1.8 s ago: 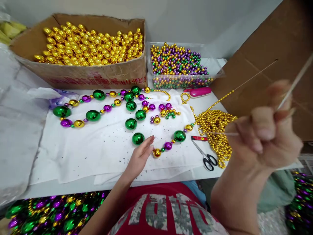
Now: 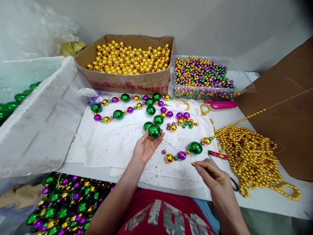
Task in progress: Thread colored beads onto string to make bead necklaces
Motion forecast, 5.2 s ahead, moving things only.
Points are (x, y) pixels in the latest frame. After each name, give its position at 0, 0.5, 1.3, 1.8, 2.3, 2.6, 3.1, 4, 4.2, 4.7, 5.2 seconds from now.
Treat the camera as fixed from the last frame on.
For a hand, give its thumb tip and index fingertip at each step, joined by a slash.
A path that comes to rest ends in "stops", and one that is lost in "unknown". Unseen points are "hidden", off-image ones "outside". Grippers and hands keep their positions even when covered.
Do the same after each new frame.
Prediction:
long thin beading needle: (176, 149) (181, 155) (179, 155) (118, 124) (109, 108) (175, 99) (259, 88) (200, 133) (192, 137) (186, 142) (186, 146)
large green bead: (155, 132) (166, 139) (171, 147) (155, 150) (167, 169) (158, 153) (157, 152) (153, 151) stops
small gold bead: (197, 124) (197, 124) (197, 124) (197, 124) (197, 124) (197, 124) (197, 124) (199, 119) (181, 119) (170, 123) (169, 124)
left hand: (149, 130)/(157, 128) (162, 141)/(164, 132) (165, 143)/(171, 138) (120, 120)/(137, 114) (118, 102)/(131, 89) (166, 145)/(172, 137) (159, 136)/(158, 138) (200, 122)/(202, 121) (182, 119)/(183, 118) (170, 124)/(171, 121) (168, 125)/(171, 121)
right hand: (196, 167)/(193, 166) (190, 168)/(188, 166) (179, 159)/(183, 161) (160, 151)/(153, 132) (160, 130)/(155, 136) (204, 81)/(190, 89) (243, 120)/(237, 120) (220, 147)/(212, 143) (210, 152)/(201, 147) (203, 161)/(195, 155) (203, 164)/(194, 158)

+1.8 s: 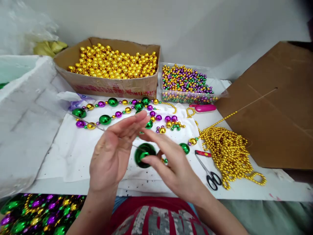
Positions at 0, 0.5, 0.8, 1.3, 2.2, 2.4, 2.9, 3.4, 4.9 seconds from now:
long thin beading needle: (107, 131) (97, 115) (163, 106) (229, 96) (187, 136) (181, 140) (175, 145) (175, 149) (165, 136)
large green bead: (145, 155) (158, 174) (148, 158) (147, 157) (144, 156) stops
small gold bead: (184, 127) (184, 127) (184, 127) (184, 127) (186, 122) (170, 123) (160, 128) (159, 129) (177, 143)
left hand: (109, 127)/(127, 120) (107, 109)/(120, 96) (157, 149)/(161, 141) (149, 141)/(149, 143) (187, 125)/(189, 124) (170, 123)/(172, 122) (159, 128)/(161, 125) (158, 129)/(161, 126) (154, 128)/(153, 129)
right hand: (151, 156)/(143, 138) (150, 135)/(145, 142) (187, 90)/(176, 97) (220, 122)/(216, 122) (205, 147)/(198, 144) (196, 153)/(189, 149) (191, 162)/(184, 156) (191, 165)/(184, 159) (180, 148)/(178, 148)

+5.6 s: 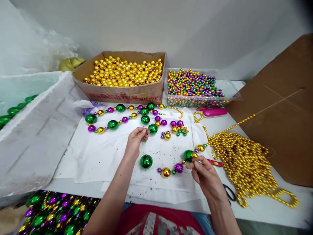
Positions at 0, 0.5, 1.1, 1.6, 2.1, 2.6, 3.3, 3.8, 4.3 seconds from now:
long thin beading needle: (169, 144) (155, 134) (170, 141) (191, 135) (185, 138) (191, 137) (205, 141) (171, 157) (175, 156)
small gold bead: (194, 156) (164, 147) (156, 148) (165, 155) stops
medium purple bead: (180, 123) (180, 123) (180, 123) (180, 123) (180, 123) (181, 123) (154, 130) (157, 138) (158, 138)
left hand: (148, 130)/(148, 131) (152, 127)/(161, 125) (166, 137)/(172, 135) (179, 126)/(183, 127) (189, 140)/(193, 140) (184, 123)/(182, 122) (151, 129)/(157, 128) (154, 136)/(158, 134) (155, 137)/(159, 134)
right hand: (194, 162)/(194, 161) (154, 148)/(153, 135) (176, 152)/(171, 154) (190, 156)/(184, 158) (192, 153)/(189, 155) (196, 158)/(193, 156) (213, 161)/(209, 156) (185, 174)/(179, 172) (193, 176)/(189, 171)

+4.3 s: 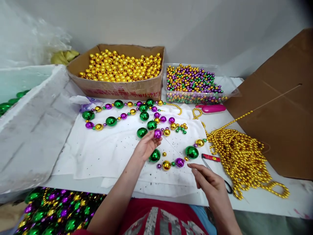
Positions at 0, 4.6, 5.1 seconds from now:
left hand: (155, 133)/(159, 130) (157, 82)/(156, 83) (151, 82)/(152, 85)

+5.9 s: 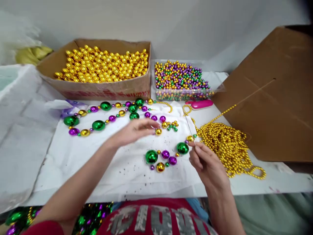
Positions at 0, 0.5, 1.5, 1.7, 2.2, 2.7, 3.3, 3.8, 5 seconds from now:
long thin beading needle: (189, 129) (212, 114) (192, 125) (189, 123) (181, 139) (185, 140) (176, 151) (171, 154) (175, 142)
partly strung bead necklace: (178, 155) (172, 154) (170, 159) stops
small purple bead: (152, 168) (149, 174) (150, 169) stops
large green bead: (151, 157) (142, 167) stops
small gold bead: (159, 152) (150, 158) (130, 171) (129, 175) (131, 167) stops
medium purple bead: (165, 155) (154, 159) (131, 166) (127, 169) (134, 161) stops
small green bead: (168, 129) (168, 129) (168, 129) (168, 129) (168, 129) (166, 130) (162, 133) (158, 133) (177, 148)
medium gold bead: (158, 132) (158, 132) (158, 132) (158, 132) (158, 132) hidden hidden (156, 148) (153, 148)
left hand: (156, 133)/(161, 126) (151, 155)/(150, 160) (138, 157)/(137, 158) (135, 156)/(135, 158) (142, 147)/(144, 148) (169, 135)/(173, 136) (162, 134)/(163, 132) (157, 135)/(156, 133) (107, 143)/(111, 139)
right hand: (195, 148)/(189, 146) (214, 146)/(209, 142) (189, 147)/(188, 145) (186, 146)/(186, 143) (182, 154)/(181, 152) (191, 160)/(188, 156) (190, 172)/(184, 165) (185, 177)/(180, 169) (178, 154)/(177, 153)

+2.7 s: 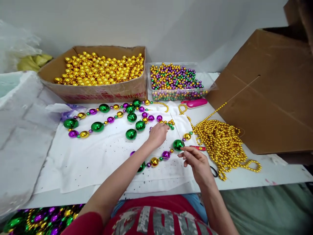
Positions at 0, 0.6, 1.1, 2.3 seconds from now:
long thin beading needle: (179, 135) (171, 146) (167, 148) (170, 137)
small green bead: (162, 129) (159, 130) (154, 130) (173, 144)
left hand: (165, 131)/(169, 133) (158, 131)/(159, 129) (153, 132)/(152, 130) (105, 141)/(109, 137)
right hand: (185, 153)/(183, 150) (185, 164)/(180, 159) (180, 169)/(175, 163) (174, 149)/(173, 148)

